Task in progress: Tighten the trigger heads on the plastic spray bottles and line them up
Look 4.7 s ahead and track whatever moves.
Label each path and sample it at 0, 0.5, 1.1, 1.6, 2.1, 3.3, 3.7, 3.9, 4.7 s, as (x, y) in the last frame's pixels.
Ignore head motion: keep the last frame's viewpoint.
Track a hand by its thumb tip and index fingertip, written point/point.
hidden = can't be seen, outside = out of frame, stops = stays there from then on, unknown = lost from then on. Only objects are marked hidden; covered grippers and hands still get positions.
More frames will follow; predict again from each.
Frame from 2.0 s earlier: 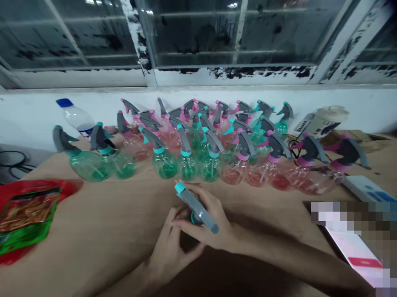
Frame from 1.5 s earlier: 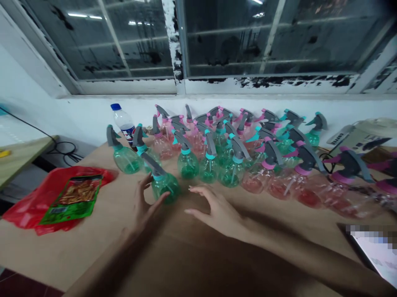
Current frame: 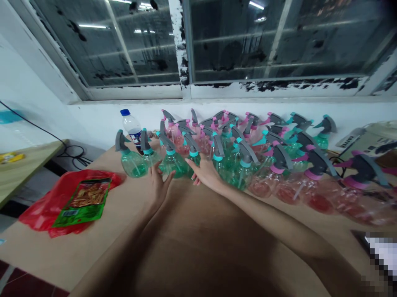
green spray bottle with grey trigger head: (195, 159) (192, 168) (201, 189) (208, 195) (210, 196) (260, 210) stops
left hand: (174, 171)/(162, 161) (176, 170)/(164, 160) (173, 170)/(165, 164) (180, 165)/(163, 159) unknown
right hand: (186, 160)/(195, 154) (186, 164)/(192, 160) (200, 190)/(202, 181) (208, 194)/(213, 187) (203, 195)/(209, 175) (246, 195)/(241, 187) (245, 196)/(241, 187) (247, 195)/(246, 195) (248, 195)/(242, 188)

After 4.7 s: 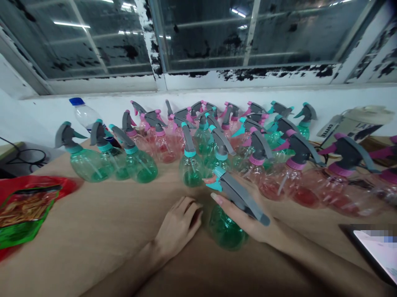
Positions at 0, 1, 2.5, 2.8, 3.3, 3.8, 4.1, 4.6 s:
green spray bottle with grey trigger head: (230, 214) (229, 214) (229, 214) (230, 216) (229, 214) (230, 216) (229, 218) (182, 217)
left hand: (199, 213)/(203, 212) (199, 214)/(202, 212) (196, 211)/(201, 199) (197, 210)/(201, 199) (196, 211)/(202, 201) (197, 210)/(202, 200) (199, 213)/(205, 203) (191, 241)/(179, 207)
right hand: (216, 197)/(209, 188) (215, 198)/(210, 193) (211, 196)/(209, 189) (212, 200)/(213, 194) (213, 201)/(211, 200) (211, 201)/(213, 199) (211, 203)/(208, 188) (149, 217)/(162, 188)

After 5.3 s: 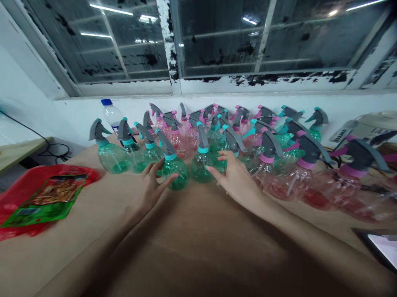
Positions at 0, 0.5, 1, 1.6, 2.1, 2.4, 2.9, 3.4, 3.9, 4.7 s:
green spray bottle with grey trigger head: (173, 165) (176, 160) (178, 157) stops
green spray bottle with grey trigger head: (203, 158) (203, 158) (203, 176) (232, 214) (233, 203) (234, 201) (243, 199) (248, 193) (254, 191) (258, 198)
left hand: (176, 174)/(167, 160) (179, 166)/(169, 156) (180, 165)/(169, 151) (231, 249)/(220, 202) (228, 241)/(217, 198) (230, 247)/(216, 194) (230, 246)/(221, 194) (233, 239)/(223, 193) (237, 235)/(226, 194) (216, 212)/(217, 188)
right hand: (210, 167)/(218, 154) (194, 159)/(210, 145) (195, 179)/(208, 165) (225, 227)/(233, 202) (211, 197)/(217, 167) (217, 191)/(215, 168) (226, 190)/(222, 169) (227, 183)/(223, 164) (231, 186)/(227, 163) (240, 193)/(234, 174)

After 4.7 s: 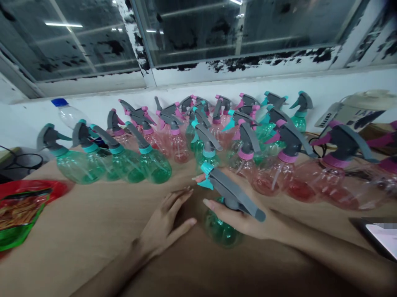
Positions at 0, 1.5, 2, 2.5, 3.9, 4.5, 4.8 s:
right hand: (210, 204)/(201, 184) (211, 200)/(208, 205) (205, 200)/(204, 199) (208, 200)/(204, 202) (206, 201)/(199, 196) (206, 203)/(210, 205) (206, 201)/(204, 200)

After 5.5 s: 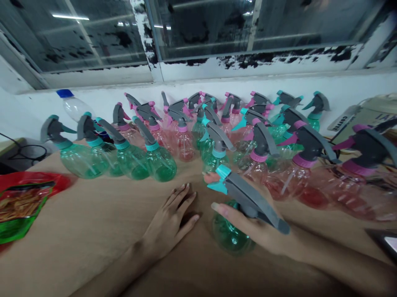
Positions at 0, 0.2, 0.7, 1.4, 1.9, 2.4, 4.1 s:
green spray bottle with grey trigger head: (237, 217) (236, 217) (232, 217) (182, 201) (183, 176) (182, 164) (186, 158)
green spray bottle with grey trigger head: (218, 159) (218, 159) (218, 159) (218, 159) (218, 159) (216, 160) (243, 240)
left hand: (196, 217)/(198, 194) (196, 217)/(197, 195) (196, 220)/(199, 202) (191, 217)/(176, 188) (188, 194)/(175, 168) (185, 179)/(174, 155) (200, 201)/(206, 191)
right hand: (216, 209)/(213, 188) (215, 207)/(218, 197) (213, 209)/(218, 189) (159, 195)/(170, 164) (235, 166)/(236, 163) (211, 165)/(220, 153) (227, 219)/(221, 195)

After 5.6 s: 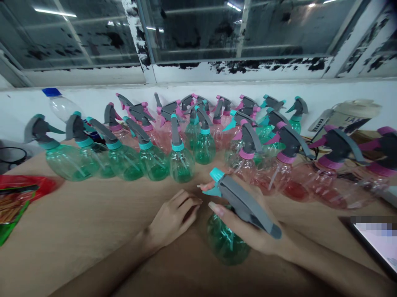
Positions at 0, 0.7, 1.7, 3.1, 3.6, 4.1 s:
green spray bottle with grey trigger head: (234, 226) (234, 214) (234, 214) (234, 207) stops
left hand: (196, 209)/(203, 206) (196, 205)/(202, 194) (203, 217)/(204, 196) unknown
right hand: (216, 212)/(208, 195) (220, 197)/(220, 191) (220, 206)/(217, 191) (222, 188)/(219, 187) (223, 190)/(216, 176) (220, 191)/(217, 185)

